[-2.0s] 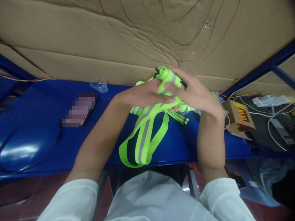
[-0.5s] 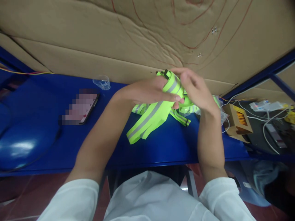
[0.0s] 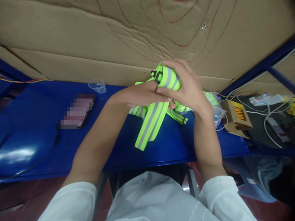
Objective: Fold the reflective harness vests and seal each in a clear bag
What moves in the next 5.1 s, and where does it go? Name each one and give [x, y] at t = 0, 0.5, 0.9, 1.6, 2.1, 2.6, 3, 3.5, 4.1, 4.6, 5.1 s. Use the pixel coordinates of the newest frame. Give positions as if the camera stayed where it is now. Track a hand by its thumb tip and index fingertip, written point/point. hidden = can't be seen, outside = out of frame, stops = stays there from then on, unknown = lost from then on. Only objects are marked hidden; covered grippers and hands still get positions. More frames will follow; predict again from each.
neon reflective harness vest: [162, 92] [164, 92] [169, 85] [183, 78] [178, 77] [184, 74] [181, 74] [180, 75] [172, 89] [166, 82] [167, 74]
left hand: [173, 102]/[171, 105] [171, 98]/[168, 94] [179, 78]/[179, 85] [159, 85]/[167, 69] [176, 96]/[177, 85] [171, 80]/[170, 90] [171, 74]/[170, 89] [187, 103]/[187, 96] [175, 110]/[177, 103] [174, 102]/[173, 97] [171, 98]/[171, 98]
right hand: [158, 91]/[156, 67] [157, 89]/[155, 68] [169, 72]/[171, 56] [191, 61]/[186, 67] [178, 67]/[179, 54] [184, 65]/[185, 52] [180, 65]/[181, 51] [179, 63]/[181, 53] [170, 69]/[170, 72] [158, 91]/[161, 71] [166, 69]/[171, 68]

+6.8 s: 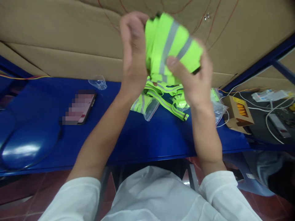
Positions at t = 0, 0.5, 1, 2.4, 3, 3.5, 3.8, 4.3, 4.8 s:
neon reflective harness vest: [171, 49] [189, 97] [198, 124] [166, 157] [195, 139] [184, 137] [185, 137] [183, 150] [178, 149]
clear zip bag: [220, 112] [180, 126] [156, 135] [144, 143] [144, 143] [147, 144] stops

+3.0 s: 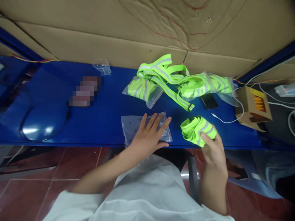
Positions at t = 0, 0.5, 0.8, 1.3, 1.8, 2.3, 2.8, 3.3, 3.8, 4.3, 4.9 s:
neon reflective harness vest: [198, 130] [187, 127] [188, 127] [184, 140] [178, 139] [174, 133] [176, 128] [170, 127] [144, 125] [155, 120] [149, 119]
clear zip bag: [144, 130] [147, 131] [148, 131] [147, 132] [146, 131] [145, 125] [148, 126] [148, 126] [148, 127] [156, 121] [148, 114]
left hand: [166, 143]/[170, 119] [169, 149]/[171, 120] [172, 150]/[173, 120] [173, 155]/[177, 125] [170, 151]/[182, 136] [165, 137]/[182, 128] [171, 134]/[183, 118] [176, 134]/[185, 113] [169, 135]/[185, 119] [163, 135]/[171, 99] [151, 99]/[146, 95]
right hand: [200, 132]/[200, 124] [188, 128]/[189, 123] [190, 127]/[189, 124] [183, 137]/[184, 135] [179, 137]/[179, 128] [175, 131]/[177, 124] [176, 129]/[178, 121] [168, 141]/[175, 121] [153, 155]/[156, 137] [161, 138]/[157, 131] [171, 103]/[174, 105]

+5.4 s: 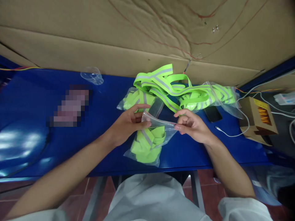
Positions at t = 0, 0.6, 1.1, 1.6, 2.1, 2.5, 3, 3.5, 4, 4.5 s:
neon reflective harness vest: [148, 143] [156, 142] [157, 143] [159, 146] [162, 151] [166, 155] [166, 159] [159, 159] [157, 156] [141, 138]
clear zip bag: [150, 139] [156, 143] [157, 144] [159, 147] [161, 152] [163, 155] [164, 156] [160, 149] [163, 132] [143, 128]
left hand: [154, 125]/[152, 109] [154, 122]/[153, 121] [155, 123]/[155, 122] [158, 127]/[158, 125] [161, 130]/[162, 129] [163, 132]/[165, 131] [164, 133]/[161, 134] [156, 124]/[158, 122] [157, 138]/[155, 116] [139, 129]/[151, 119]
right hand: [174, 126]/[174, 117] [174, 127]/[178, 128] [174, 127]/[176, 128] [173, 130]/[173, 129] [171, 134]/[172, 132] [168, 135]/[168, 134] [166, 134]/[166, 134] [174, 130]/[173, 128] [185, 126]/[181, 119] [175, 129]/[169, 122]

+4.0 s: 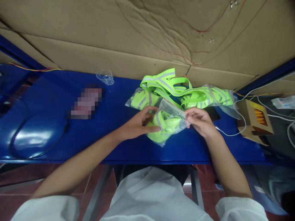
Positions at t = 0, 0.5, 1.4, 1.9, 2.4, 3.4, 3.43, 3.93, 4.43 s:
neon reflective harness vest: [163, 125] [148, 119] [115, 141] stops
clear zip bag: [166, 122] [149, 119] [124, 125] stops
neon reflective harness vest: [166, 85] [166, 85] [174, 91] [176, 125] [179, 128] [179, 135] [179, 134] [175, 139] [188, 138]
left hand: [160, 129]/[159, 112] [145, 121]/[156, 114] [156, 133]/[164, 124] [172, 137]/[167, 128] [158, 138]/[156, 112] [152, 139]/[157, 130] [151, 137]/[157, 131] [149, 139]/[152, 133] [172, 141]/[171, 125]
right hand: [185, 120]/[182, 115] [176, 124]/[171, 118] [196, 114]/[191, 112] [156, 208]/[145, 204] [194, 148]/[195, 134] [156, 136]/[157, 119] [156, 135]/[156, 118] [174, 138]/[167, 131] [184, 141]/[184, 134]

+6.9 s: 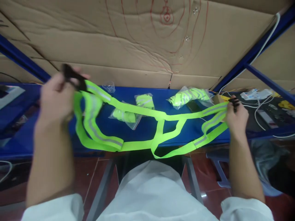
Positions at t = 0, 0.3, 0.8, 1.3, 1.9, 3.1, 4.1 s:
neon reflective harness vest: [160, 126] [161, 128] [162, 127] [162, 129] [162, 112] [158, 103] [154, 107]
left hand: [97, 82]/[97, 72] [154, 103]/[156, 94] [158, 104]/[159, 96] [160, 105]/[162, 97] [160, 82]/[168, 55] [157, 66]/[158, 70] [162, 73]/[161, 70]
right hand: [227, 102]/[228, 96] [183, 102]/[177, 89] [172, 102]/[165, 88] [166, 107]/[163, 90] [167, 100]/[164, 70] [163, 76]/[161, 74] [161, 59]/[152, 62]

